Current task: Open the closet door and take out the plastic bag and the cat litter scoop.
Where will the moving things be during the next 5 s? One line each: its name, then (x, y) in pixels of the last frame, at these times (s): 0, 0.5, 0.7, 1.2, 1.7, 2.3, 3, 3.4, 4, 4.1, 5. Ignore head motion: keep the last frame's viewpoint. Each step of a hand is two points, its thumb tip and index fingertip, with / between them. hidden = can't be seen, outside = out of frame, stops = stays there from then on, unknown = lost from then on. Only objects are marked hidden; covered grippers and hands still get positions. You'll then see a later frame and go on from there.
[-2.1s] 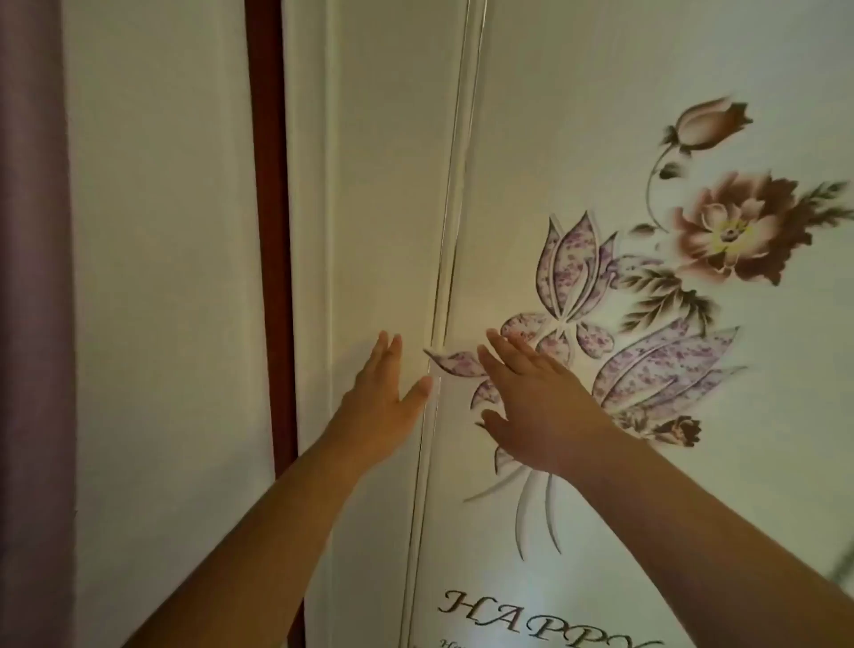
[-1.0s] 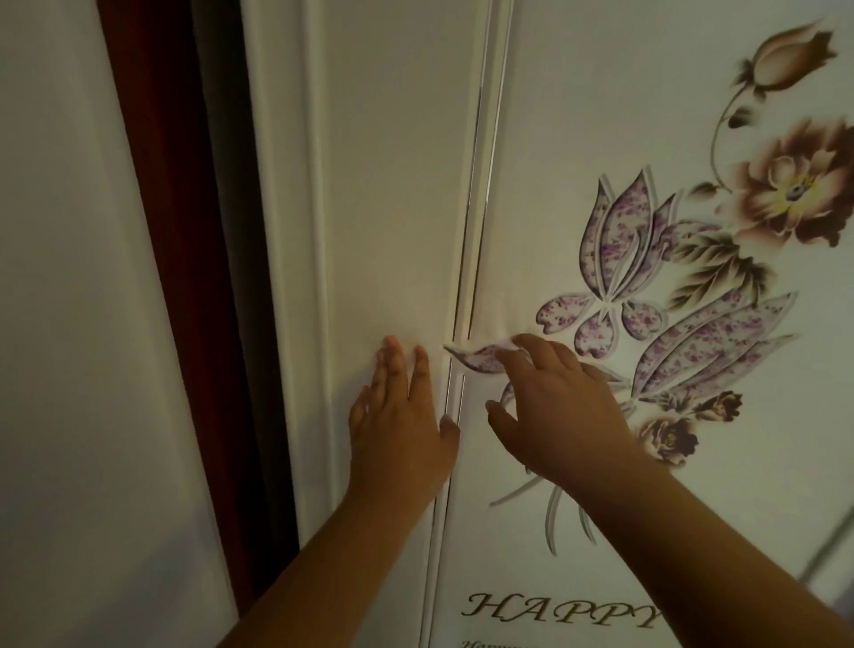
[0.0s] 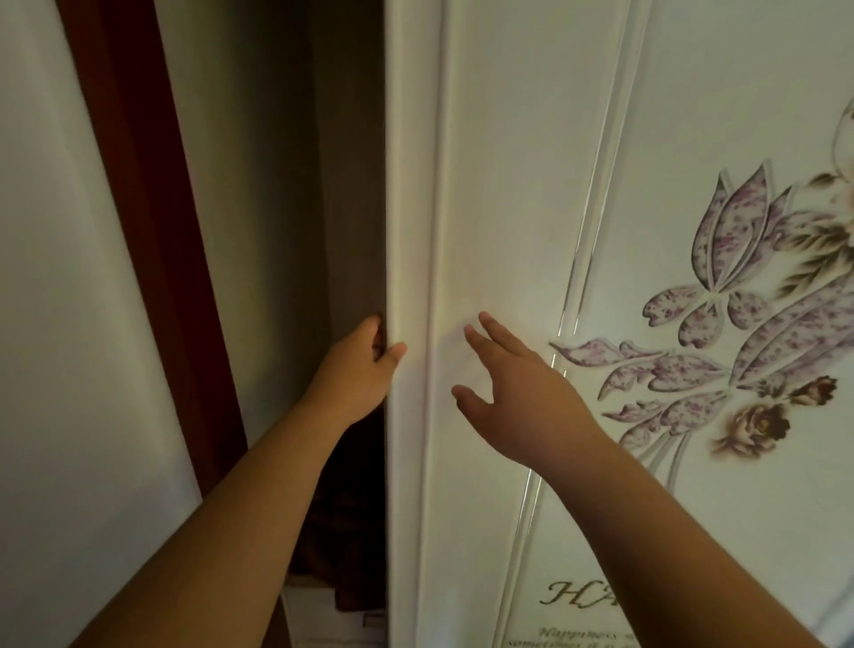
white sliding closet door with flower print: (730, 387) (708, 387) (696, 386) (691, 378) (700, 372) (706, 368) (713, 375) (400, 495) stops
red-orange plastic bag: hidden hidden hidden (313, 438) (313, 438) (313, 438) (313, 438) (313, 438) (313, 438) (313, 438) (263, 392)
left hand: (404, 342)/(387, 323) (406, 346)/(397, 322) (400, 347)/(391, 322) (398, 339)/(388, 310) (405, 341)/(396, 314) (406, 339)/(396, 313) (403, 337)/(394, 312) (378, 368)/(378, 343) (240, 444)/(246, 421) (232, 451)/(239, 431) (232, 468)/(236, 450)
right hand: (456, 382)/(470, 314) (405, 411)/(434, 365) (399, 408)/(430, 372) (417, 386)/(428, 382) (422, 387)/(434, 384) (420, 386)/(436, 381) (426, 387)/(436, 383) (392, 389)/(411, 367) (293, 456)/(292, 435) (293, 464)/(293, 451) unknown

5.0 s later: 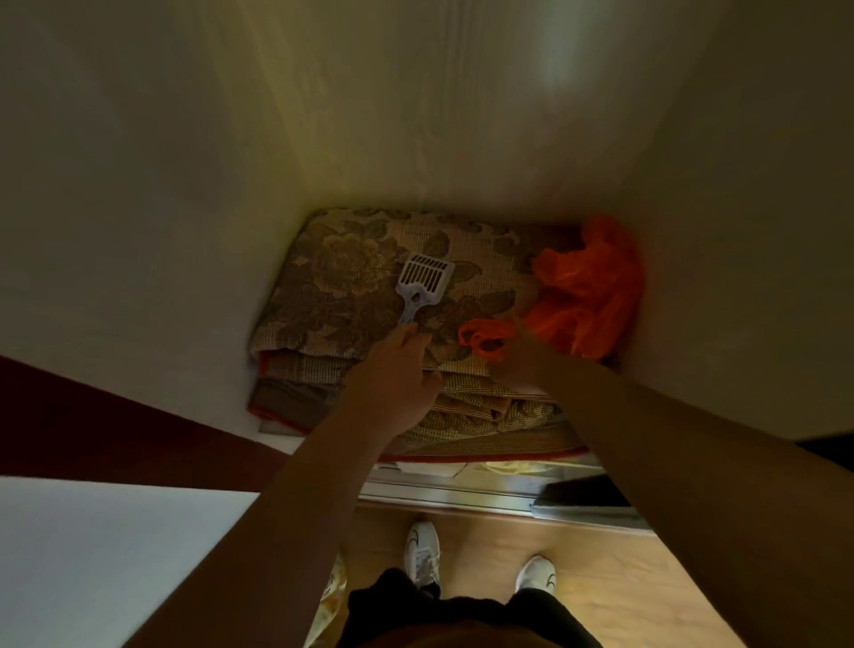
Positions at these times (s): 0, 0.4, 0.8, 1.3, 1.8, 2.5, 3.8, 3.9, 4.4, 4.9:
red-orange plastic bag: (685, 376) (551, 285) (493, 370) (528, 330) (516, 333) (508, 314) (463, 326) (455, 316) (468, 360) (431, 324)
left hand: (438, 370)/(426, 331) (454, 362)/(440, 308) (518, 332)/(522, 250) (510, 265)/(516, 218) (477, 326)/(486, 218) (535, 373)/(547, 231) (480, 299)/(461, 222) (490, 316)/(473, 236) (492, 352)/(498, 271) (486, 371)/(448, 276)

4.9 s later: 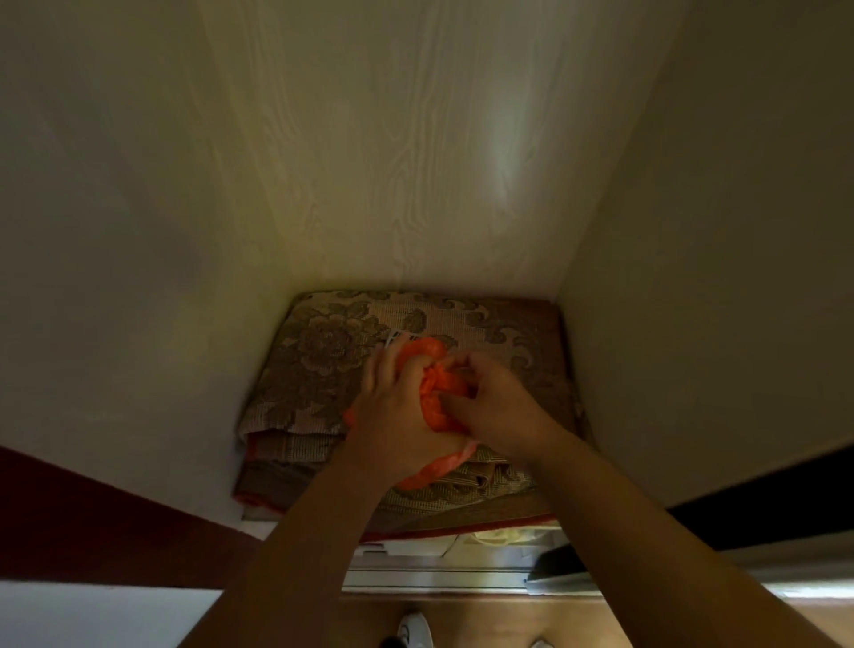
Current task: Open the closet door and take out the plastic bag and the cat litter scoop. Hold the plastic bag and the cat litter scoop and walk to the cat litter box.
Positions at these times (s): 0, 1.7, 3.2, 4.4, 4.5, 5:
red-orange plastic bag: (438, 401) (344, 403) (739, 645) outside outside outside
gray slotted litter scoop: (396, 338) (400, 365) outside hidden hidden hidden
left hand: (474, 437)/(434, 352) (347, 402)/(331, 369) (758, 644)/(755, 545) outside outside outside
right hand: (441, 398)/(439, 371) (409, 420)/(417, 415) outside unknown

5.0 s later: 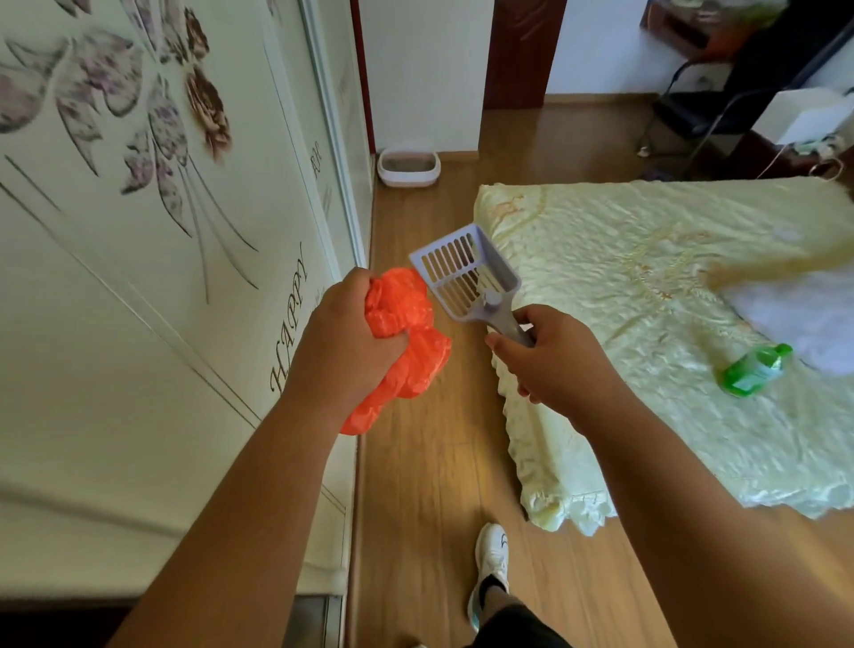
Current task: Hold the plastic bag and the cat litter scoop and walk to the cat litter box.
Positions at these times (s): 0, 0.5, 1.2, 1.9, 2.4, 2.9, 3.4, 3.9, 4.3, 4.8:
red-orange plastic bag: (404, 337) (432, 242) (442, 148) (429, 93) (438, 63) (410, 41) (390, 26) (396, 6) (400, 1) outside
gray slotted litter scoop: (475, 283) (490, 198) (479, 123) (467, 79) (466, 41) (450, 27) (429, 16) (423, 4) outside outside
left hand: (413, 326)/(382, 279) (434, 233)/(413, 200) (442, 142)/(431, 122) (432, 87)/(422, 69) (437, 61)/(430, 43) (410, 38)/(405, 27) (391, 19)/(385, 12) (400, 2)/outside outside outside
right hand: (491, 331)/(504, 330) (506, 230)/(510, 231) (491, 140)/(496, 145) (472, 92)/(479, 100) (474, 56)/(476, 57) (455, 39)/(458, 41) (433, 26)/(437, 29) (429, 12)/(430, 16) (424, 2)/(426, 7) outside/(424, 3)

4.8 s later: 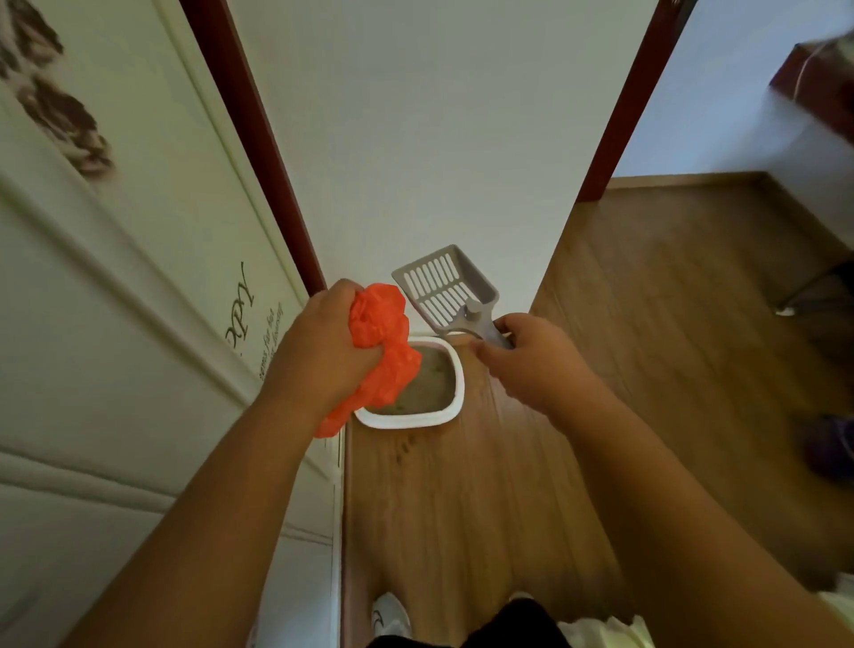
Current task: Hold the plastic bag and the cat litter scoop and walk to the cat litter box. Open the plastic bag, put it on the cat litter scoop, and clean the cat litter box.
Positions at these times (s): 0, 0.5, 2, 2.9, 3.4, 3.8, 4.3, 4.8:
red-orange plastic bag: (383, 347) (392, 311) (404, 398) (423, 397) (430, 397) (430, 397) (430, 402) (433, 407)
gray slotted litter scoop: (455, 298) (447, 269) (444, 368) (438, 370) (431, 363) (434, 361) (442, 361) (430, 365)
left hand: (389, 338)/(373, 305) (394, 305)/(377, 278) (405, 397)/(399, 384) (424, 395)/(419, 383) (435, 399)/(422, 377) (441, 400)/(421, 377) (425, 387)/(422, 377) (428, 383)/(417, 379)
right hand: (471, 337)/(479, 337) (464, 291)/(469, 299) (450, 384)/(450, 389) (445, 383)/(443, 383) (438, 377)/(435, 378) (430, 386)/(434, 378) (440, 390)/(447, 378) (431, 397)/(434, 384)

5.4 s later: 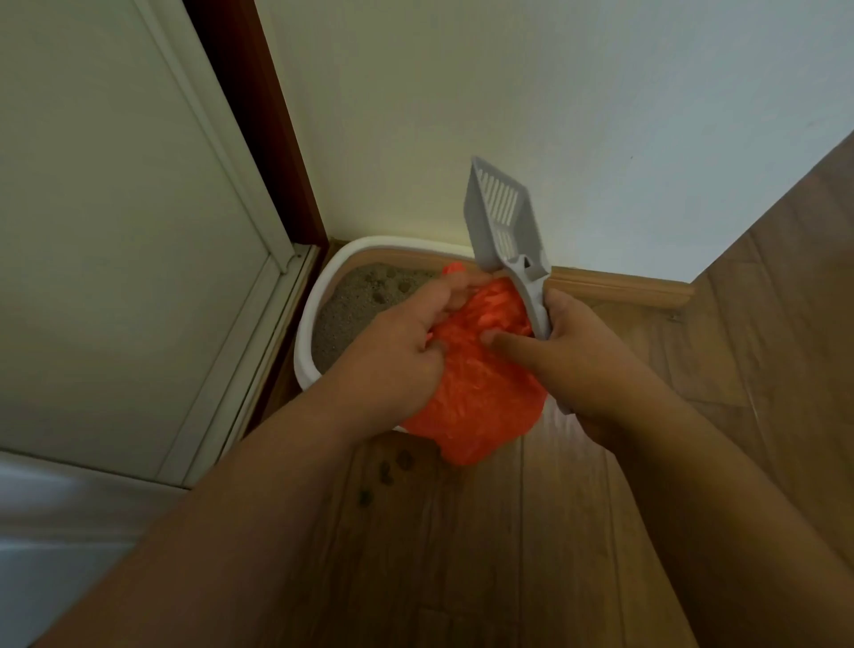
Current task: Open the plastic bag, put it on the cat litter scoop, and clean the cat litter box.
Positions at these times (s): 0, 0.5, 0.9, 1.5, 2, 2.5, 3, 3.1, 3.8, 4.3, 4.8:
red-orange plastic bag: (478, 374) (494, 392) (502, 384) (478, 399) (467, 405) (458, 425) (456, 406) (455, 408) (445, 435) (437, 461) (446, 471)
gray slotted litter scoop: (511, 238) (553, 218) (581, 231) (572, 239) (549, 258) (479, 276) (510, 284) (516, 293) (461, 312) (476, 375) (465, 366)
left hand: (447, 339)/(493, 277) (457, 360)/(463, 320) (422, 306)/(420, 328) (377, 321)/(414, 335) (396, 362)/(430, 366) (453, 417)/(475, 325) (428, 439)/(437, 305) (400, 438)/(413, 308) (387, 409)/(423, 413) (412, 470)/(417, 405) (400, 460)/(427, 400)
right hand: (475, 329)/(495, 304) (525, 338)/(530, 312) (543, 307)/(565, 285) (564, 333)/(569, 301) (519, 335)/(553, 310) (493, 350)/(500, 334) (508, 404)/(529, 327) (515, 417)/(536, 318) (482, 384)/(485, 355) (498, 469)/(507, 392) (487, 443)/(487, 401)

